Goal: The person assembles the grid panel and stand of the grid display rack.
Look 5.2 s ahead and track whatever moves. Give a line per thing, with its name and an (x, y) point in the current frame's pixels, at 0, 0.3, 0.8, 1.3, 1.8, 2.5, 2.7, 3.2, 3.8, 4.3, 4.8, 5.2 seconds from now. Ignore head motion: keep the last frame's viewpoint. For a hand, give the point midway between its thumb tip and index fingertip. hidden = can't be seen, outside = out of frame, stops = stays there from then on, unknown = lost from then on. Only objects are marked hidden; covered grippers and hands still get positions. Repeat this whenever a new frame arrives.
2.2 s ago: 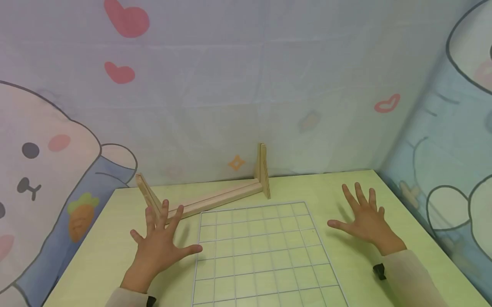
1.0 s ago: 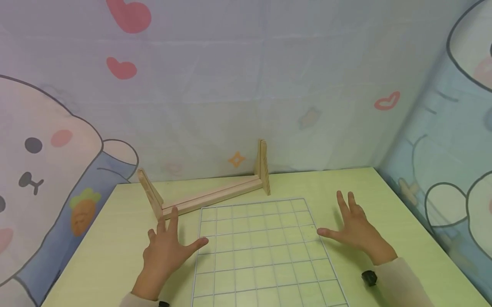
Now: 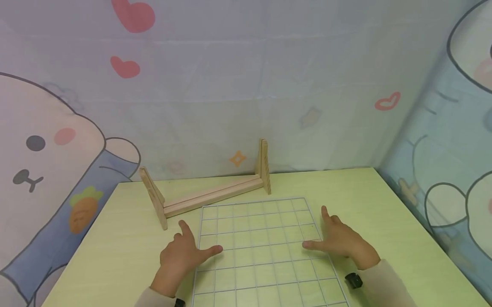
white wire grid panel: (262, 248) (262, 248) (262, 248) (262, 248) (263, 248) (263, 246) (263, 246) (265, 240) (267, 234) (267, 230) stops
left hand: (202, 230) (207, 234) (214, 244) (214, 242) (213, 242) (211, 235) (209, 236) (208, 229) (207, 220) (207, 215) (210, 208) (211, 209)
right hand: (308, 221) (306, 224) (300, 230) (300, 237) (304, 235) (306, 223) (306, 222) (308, 216) (312, 210) (313, 207) (314, 204) (314, 203)

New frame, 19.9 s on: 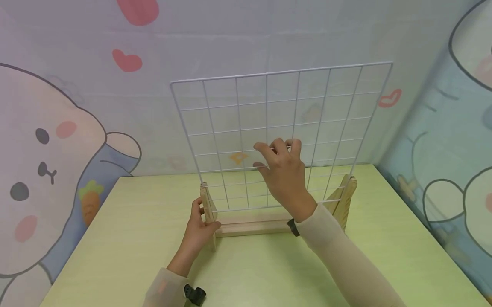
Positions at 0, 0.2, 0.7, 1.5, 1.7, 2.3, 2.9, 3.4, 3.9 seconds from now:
white wire grid panel: (281, 153) (281, 154) (282, 159) (281, 167) (281, 168) (282, 171) (282, 175) stops
right hand: (253, 156) (253, 157) (252, 161) (253, 168) (253, 170) (254, 173) stops

